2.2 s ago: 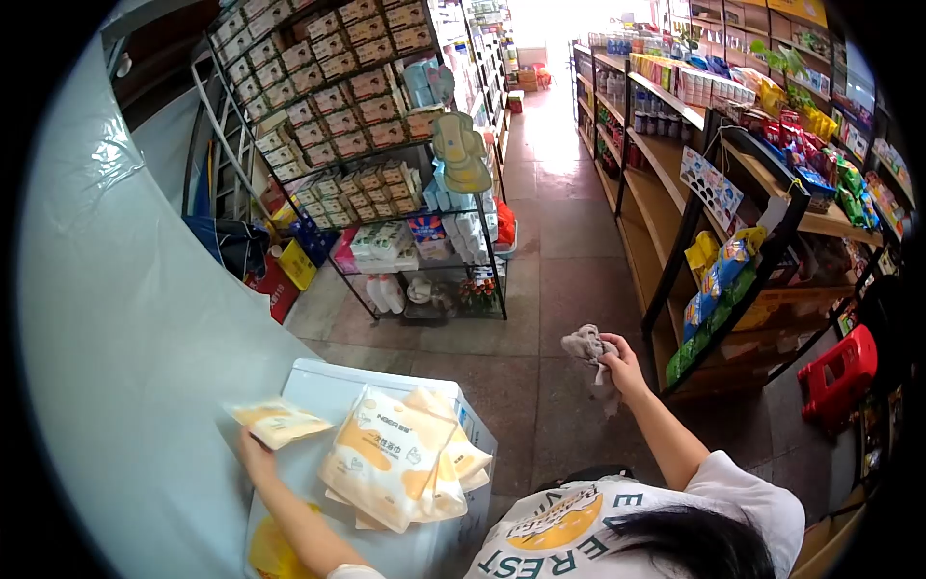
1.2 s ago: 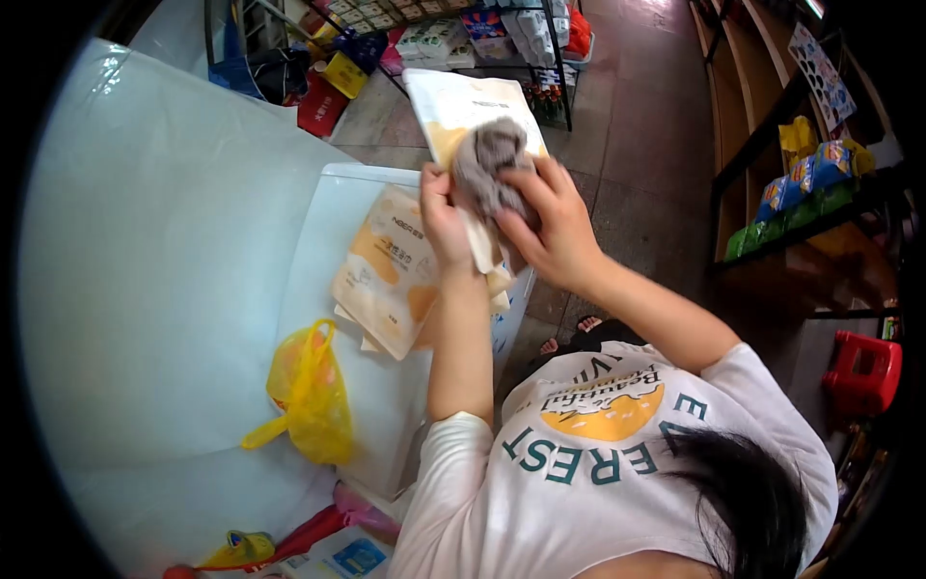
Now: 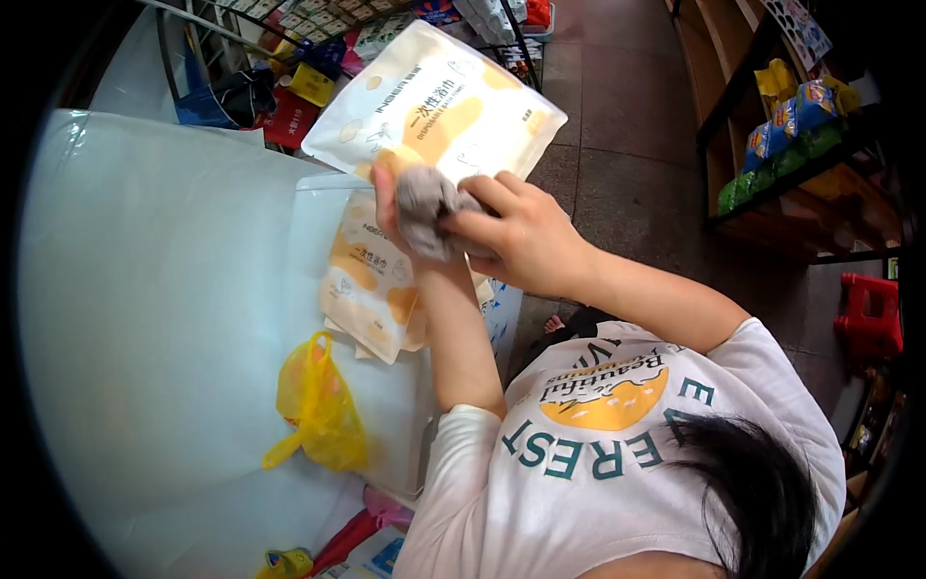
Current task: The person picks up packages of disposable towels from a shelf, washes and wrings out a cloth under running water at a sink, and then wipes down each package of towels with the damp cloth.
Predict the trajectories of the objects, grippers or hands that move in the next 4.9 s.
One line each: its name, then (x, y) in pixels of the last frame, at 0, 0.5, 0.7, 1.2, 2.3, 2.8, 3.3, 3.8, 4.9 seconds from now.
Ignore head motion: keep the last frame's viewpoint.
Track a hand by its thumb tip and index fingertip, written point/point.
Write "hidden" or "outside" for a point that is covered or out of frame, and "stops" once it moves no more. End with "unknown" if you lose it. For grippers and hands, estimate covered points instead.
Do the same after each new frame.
grey cloth: (430, 211) (611, 83) (491, 170) (494, 213) (523, 185) (571, 123) (486, 89) (460, 113) (593, 118)
white and yellow towel package: (437, 123) (431, 131) (445, 125) (446, 134) (443, 148) (444, 159) (468, 172) (455, 185) (485, 189)
left hand: (367, 179)/(415, 144) (361, 166)/(390, 132) (390, 162)/(421, 128) (384, 181)/(417, 143) (380, 194)/(411, 155) (376, 195)/(406, 159) (417, 198)/(447, 169) (406, 210)/(436, 180) (448, 207)/(435, 180)
right hand: (479, 257)/(461, 229) (607, 127)/(611, 97) (524, 209)/(517, 171) (531, 240)/(525, 214) (546, 198)/(545, 187) (596, 153)/(589, 131) (486, 129)/(499, 99) (466, 159)/(475, 120) (579, 142)/(591, 118)

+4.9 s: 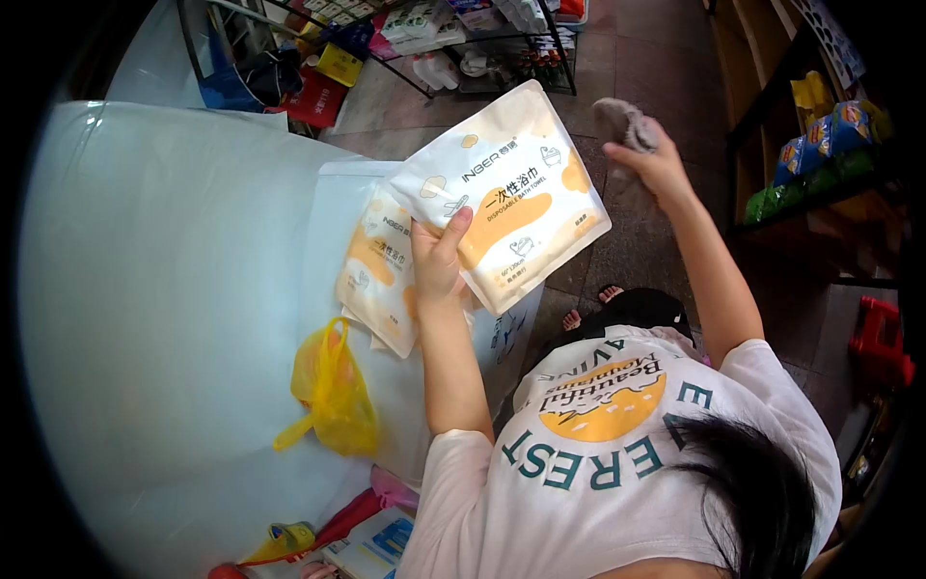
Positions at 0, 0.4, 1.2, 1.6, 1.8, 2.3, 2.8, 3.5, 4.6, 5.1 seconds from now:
grey cloth: (624, 124) (471, 173) (448, 171) (583, 110) (479, 196) (519, 170) (596, 103) (620, 168) (634, 247) (561, 189)
white and yellow towel package: (506, 195) (507, 228) (507, 238) (502, 236) (518, 233) (515, 251) (502, 229) (521, 233) (516, 222) (544, 158)
left hand: (468, 212)/(456, 183) (494, 219)/(485, 186) (495, 241)/(481, 200) (472, 259)/(454, 218) (483, 262)/(469, 220) (509, 291)/(467, 205) (453, 274)/(436, 211) (468, 273)/(460, 206) (428, 243)/(442, 179) (510, 203)/(539, 161)
right hand: (607, 149)/(621, 123) (499, 180)/(485, 130) (470, 199)/(463, 160) (593, 118)/(598, 99) (497, 237)/(497, 183) (524, 203)/(522, 172) (601, 123)/(607, 98) (628, 128)/(611, 131) (589, 214)/(544, 174) (561, 250)/(552, 167)

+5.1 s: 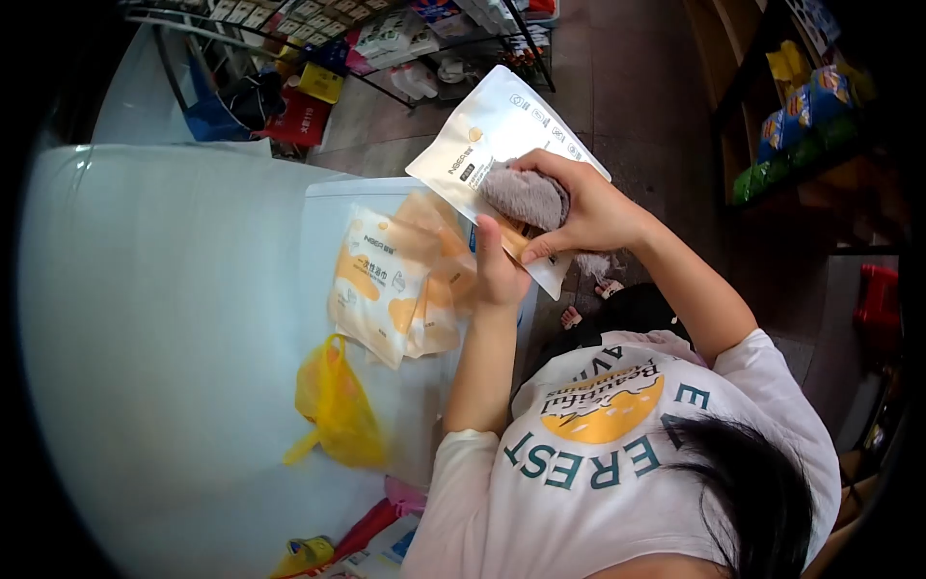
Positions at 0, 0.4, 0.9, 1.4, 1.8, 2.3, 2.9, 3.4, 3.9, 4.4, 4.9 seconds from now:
grey cloth: (524, 195) (599, 196) (422, 174) (423, 180) (480, 140) (429, 180) (553, 77) (408, 192) (591, 172) (612, 184) (443, 201)
white and yellow towel package: (503, 166) (464, 171) (470, 193) (455, 220) (481, 241) (448, 236) (452, 234) (479, 250) (466, 213) (469, 198) (408, 190)
left hand: (471, 215)/(503, 169) (380, 211)/(415, 174) (475, 224)/(444, 176) (470, 250)/(454, 203) (473, 264)/(467, 224) (442, 280)/(423, 229) (435, 295)/(416, 243) (475, 260)/(454, 209) (420, 262)/(406, 211) (413, 276)/(431, 226) (417, 235)/(441, 199)
right hand: (529, 254)/(513, 175) (615, 221)/(597, 183) (435, 208)/(408, 166) (428, 212)/(412, 182) (483, 150)/(477, 125) (445, 224)/(423, 168) (541, 85)/(549, 58) (423, 209)/(407, 174) (567, 131)/(548, 133) (540, 158)/(522, 116) (448, 229)/(434, 194)

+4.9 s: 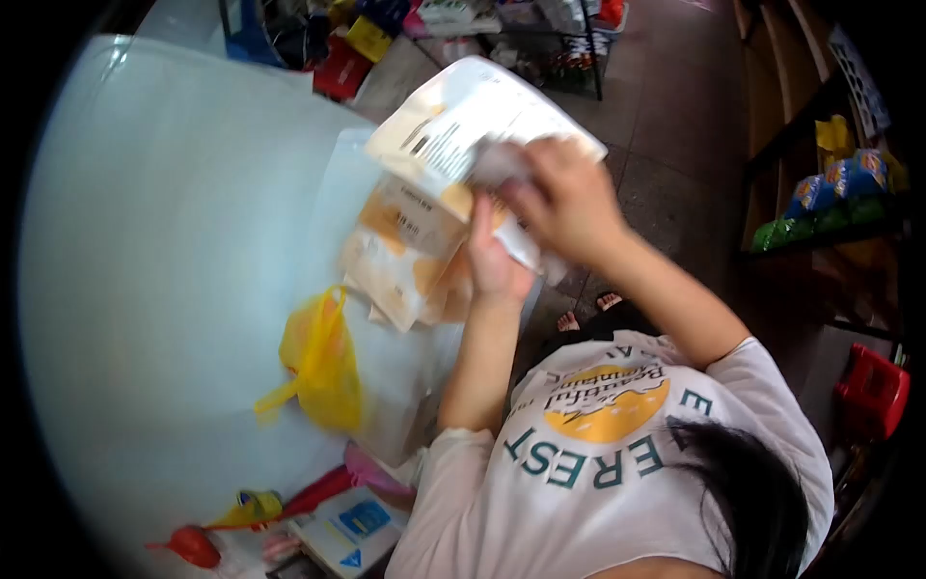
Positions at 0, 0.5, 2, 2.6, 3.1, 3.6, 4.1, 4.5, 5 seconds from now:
grey cloth: (501, 168) (640, 152) (368, 212) (319, 256) (356, 295) stops
white and yellow towel package: (475, 145) (263, 229) (388, 244) (385, 240) (401, 239) (403, 235) (322, 242) (402, 236) (365, 291)
white and yellow towel package: (397, 242) (397, 242) hidden hidden hidden hidden (362, 219) hidden hidden
left hand: (476, 191)/(506, 163) (285, 286)/(295, 243) (348, 248)/(354, 220) (315, 259)/(297, 255) (373, 223)/(372, 222) (365, 222)/(360, 217) (307, 246)/(327, 230) (364, 234)/(369, 230) (335, 319)/(339, 294)
right hand: (514, 193)/(509, 153) (624, 128)/(636, 111) (415, 294)/(418, 242) (434, 280)/(444, 242) (441, 260)/(460, 270) (448, 272)/(451, 254) (473, 258)/(486, 249) (449, 253)/(470, 236) (412, 341)/(420, 265)

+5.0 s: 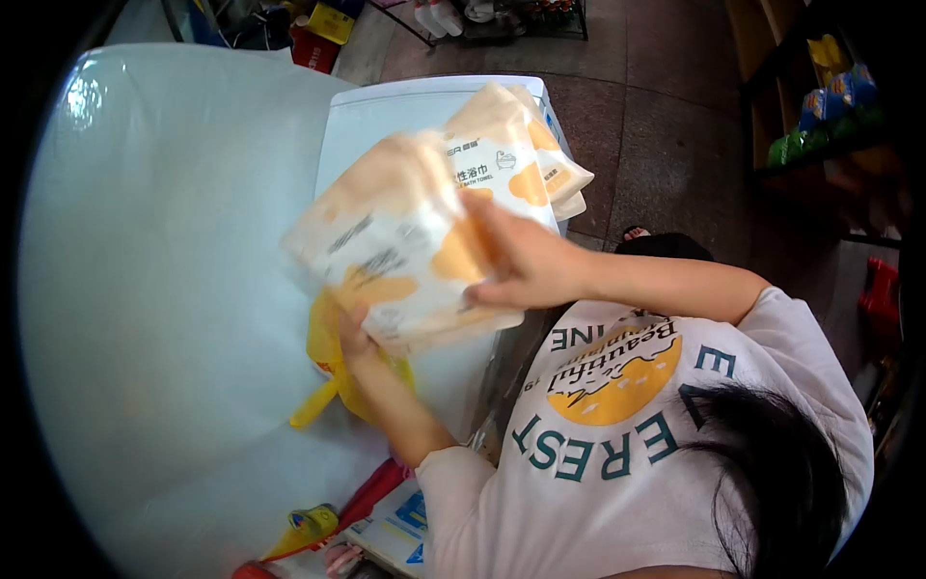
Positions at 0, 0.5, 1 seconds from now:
white and yellow towel package: (398, 246) (451, 185) (433, 217)
left hand: (360, 296)/(359, 267) (399, 223)/(404, 201) (392, 268)/(407, 247)
right hand: (476, 295)/(467, 196) (496, 208)/(520, 146) (493, 192)/(488, 138)

